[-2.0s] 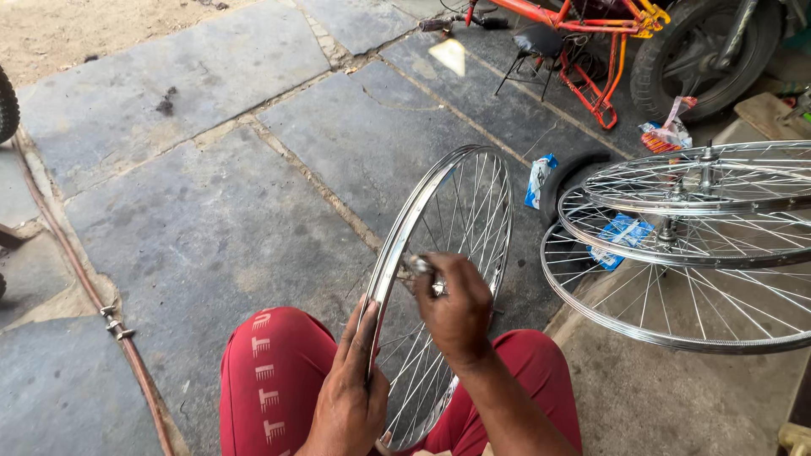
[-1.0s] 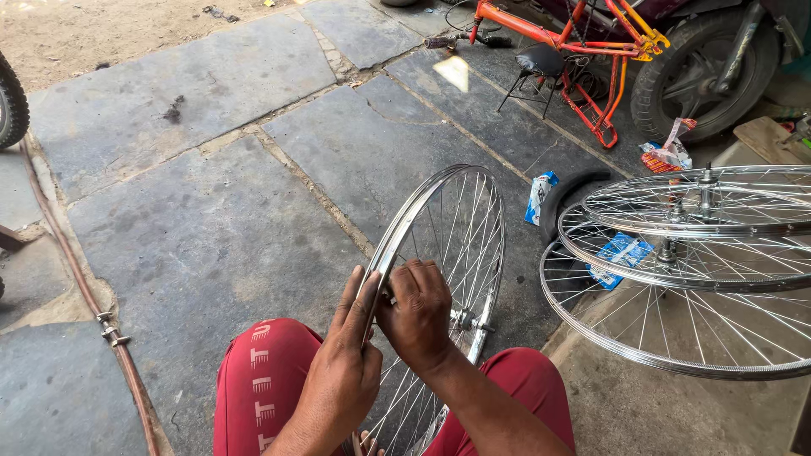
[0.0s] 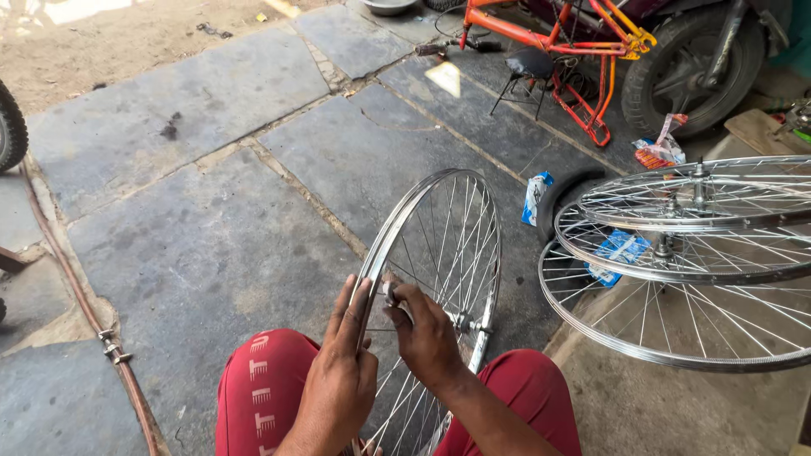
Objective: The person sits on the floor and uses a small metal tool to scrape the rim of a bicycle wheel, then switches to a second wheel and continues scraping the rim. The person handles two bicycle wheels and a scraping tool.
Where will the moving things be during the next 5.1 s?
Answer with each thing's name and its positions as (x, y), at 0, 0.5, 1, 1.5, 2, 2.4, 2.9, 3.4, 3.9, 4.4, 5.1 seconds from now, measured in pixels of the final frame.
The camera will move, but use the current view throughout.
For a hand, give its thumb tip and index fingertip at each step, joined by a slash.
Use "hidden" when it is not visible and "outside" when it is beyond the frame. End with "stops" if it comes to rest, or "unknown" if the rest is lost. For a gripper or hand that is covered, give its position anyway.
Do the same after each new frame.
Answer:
small metal spoke tool: (388, 291) (386, 302) (380, 300) (386, 300) (389, 303) (392, 300) (396, 296) (390, 331) (410, 302) (393, 301) (397, 300)
left hand: (359, 357)/(363, 277) (362, 364)/(368, 281) (358, 365)/(366, 281) (375, 351)/(353, 281) (384, 334)/(354, 291) (372, 330)/(346, 294) (384, 343)/(351, 285) (376, 384)/(369, 328) (375, 354)/(382, 285) (370, 354)/(378, 285) (364, 353)/(371, 288)
right hand: (388, 301)/(389, 281) (379, 282)/(368, 294) (372, 313)/(371, 295) (377, 314)/(376, 295) (391, 305)/(372, 293) (375, 313)/(363, 295) (397, 303)/(394, 285) (396, 333)/(395, 321) (391, 303)/(402, 286) (393, 320)/(395, 302) (396, 311)/(402, 301)

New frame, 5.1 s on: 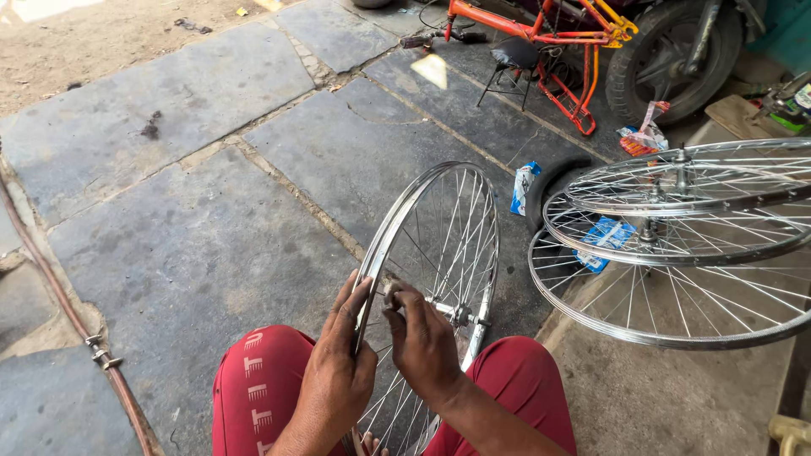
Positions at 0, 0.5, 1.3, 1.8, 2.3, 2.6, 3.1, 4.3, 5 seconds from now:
small metal spoke tool: (389, 293) (377, 300) (402, 286) (378, 304) (371, 298) (371, 290) (368, 298) (381, 303) (392, 286)
left hand: (358, 347)/(363, 281) (358, 350)/(363, 280) (361, 382)/(348, 325) (358, 359)/(359, 291) (350, 350)/(349, 282) (352, 353)/(350, 280) (351, 360)/(353, 279) (363, 361)/(361, 294) (365, 352)/(367, 278)
right hand: (388, 304)/(395, 293) (382, 299)/(367, 290) (396, 294)/(402, 279) (379, 291)/(367, 282) (352, 292)/(368, 280) (365, 301)/(370, 284) (366, 307)/(362, 292) (380, 287)/(371, 286) (385, 295)/(402, 276)

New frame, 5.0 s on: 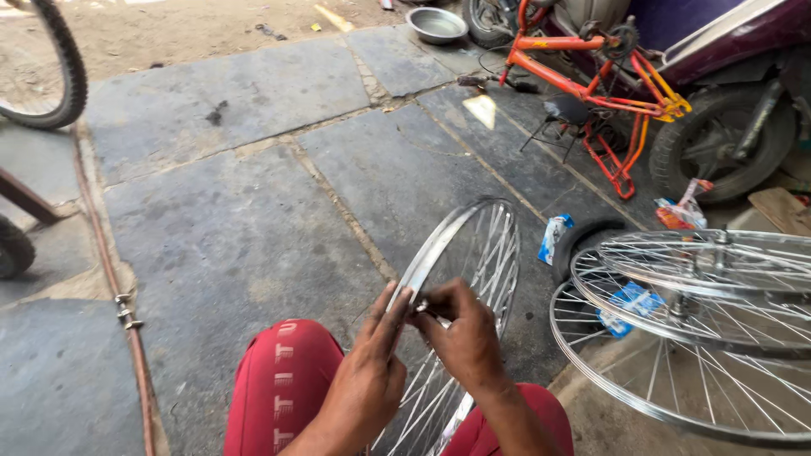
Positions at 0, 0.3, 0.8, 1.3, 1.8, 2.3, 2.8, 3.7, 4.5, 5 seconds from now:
small metal spoke tool: (422, 305) (422, 308) (419, 317) (415, 316) (426, 315) (408, 334) (416, 306) (407, 312) (420, 316) (412, 313)
left hand: (387, 364)/(404, 292) (388, 364)/(407, 290) (383, 365)/(399, 290) (383, 364)/(394, 289) (385, 368)/(371, 300) (388, 388)/(388, 331) (388, 352)/(396, 295) (384, 363)/(395, 295) (388, 366)/(408, 296) (381, 378)/(388, 308)
right hand: (413, 313)/(433, 298) (406, 306)/(411, 291) (403, 306)/(416, 306) (400, 301)/(413, 296) (409, 326)/(412, 302) (410, 340)/(409, 322) (399, 314)/(412, 298) (396, 316)/(407, 314) (415, 318)/(414, 309) (402, 317)/(415, 308)

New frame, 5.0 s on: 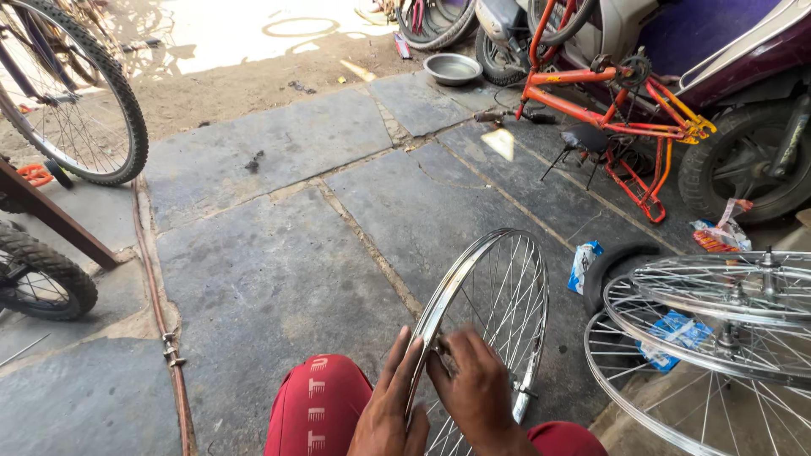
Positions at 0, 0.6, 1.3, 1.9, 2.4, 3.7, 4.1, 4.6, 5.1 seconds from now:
small metal spoke tool: (438, 347) (439, 378) (432, 347) (436, 350) (432, 347) (438, 350) (430, 371) (437, 343) (438, 338)
left hand: (410, 415)/(415, 342) (413, 430)/(430, 363) (408, 402)/(424, 328) (408, 400)/(431, 327) (406, 399)/(423, 326) (411, 408)/(413, 349) (414, 396)/(415, 357) (406, 383)/(429, 318) (405, 394)/(428, 316)
right hand: (429, 351)/(441, 341) (446, 367)/(436, 364) (423, 353)/(432, 342) (435, 354)/(425, 332) (420, 349)/(433, 337) (435, 352)/(443, 346) (439, 371)/(432, 359) (433, 332)/(445, 326) (433, 346)/(436, 337)

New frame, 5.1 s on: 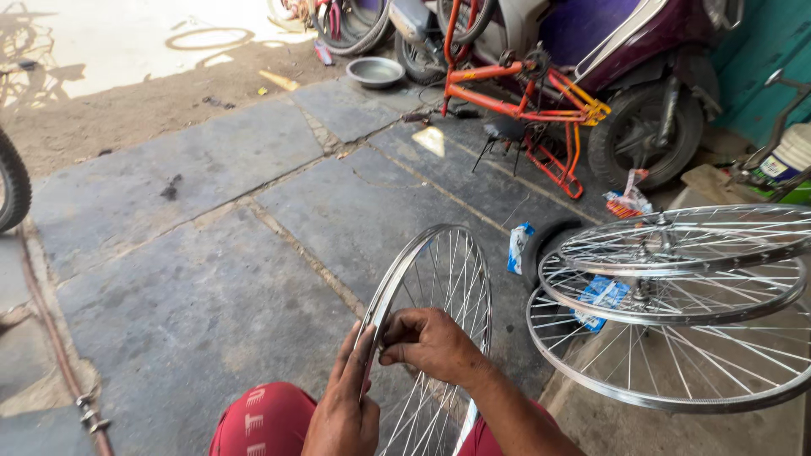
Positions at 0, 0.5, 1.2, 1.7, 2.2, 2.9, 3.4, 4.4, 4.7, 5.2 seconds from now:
small metal spoke tool: (383, 343) (391, 343) (376, 348) (398, 347) (384, 346) (382, 342) (381, 367) (407, 335) (385, 369) (385, 355)
left hand: (356, 407)/(369, 323) (354, 406)/(365, 323) (348, 407)/(361, 326) (345, 433)/(342, 381) (355, 407)/(366, 336) (363, 410)/(355, 337) (359, 428)/(363, 358) (366, 436)/(356, 378) (362, 437)/(366, 371) (354, 421)/(364, 345)
right hand: (379, 353)/(381, 343) (392, 354)/(397, 341) (363, 343)/(378, 336) (390, 356)/(398, 346) (381, 336)/(375, 332) (378, 344)/(384, 335) (380, 350)/(371, 357) (405, 345)/(409, 335) (386, 370)/(379, 364) (372, 348)/(383, 342)

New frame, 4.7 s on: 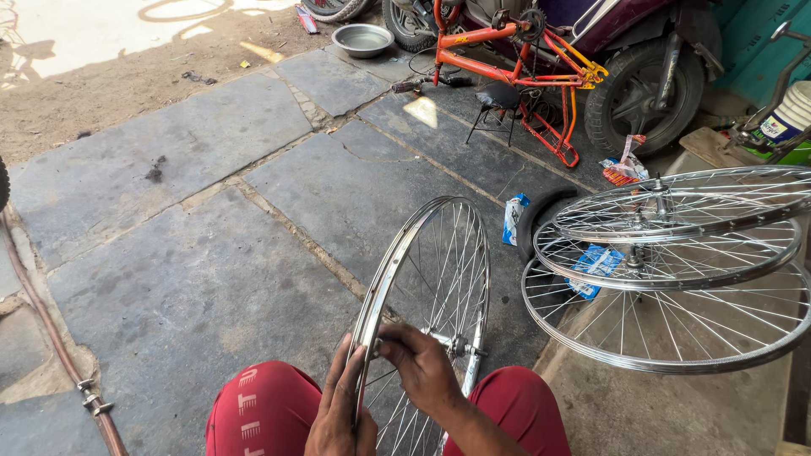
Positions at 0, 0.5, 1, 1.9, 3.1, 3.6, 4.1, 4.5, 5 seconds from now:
small metal spoke tool: (379, 345) (378, 330) (372, 334) (377, 348) (380, 351) (384, 325) (377, 339) (381, 322) (381, 352)
left hand: (359, 410)/(360, 347) (350, 395)/(356, 322) (351, 397)/(355, 322) (356, 406)/(360, 341) (350, 412)/(352, 357) (358, 392)/(368, 313) (349, 395)/(358, 320) (359, 407)/(345, 354) (356, 406)/(363, 338)
right hand: (379, 345)/(372, 339) (364, 324)/(376, 318) (373, 338)/(368, 325) (376, 327)/(366, 329) (380, 359)/(383, 343) (379, 311)/(366, 317) (357, 328)/(373, 324) (377, 327)/(384, 321) (372, 330)/(363, 339)

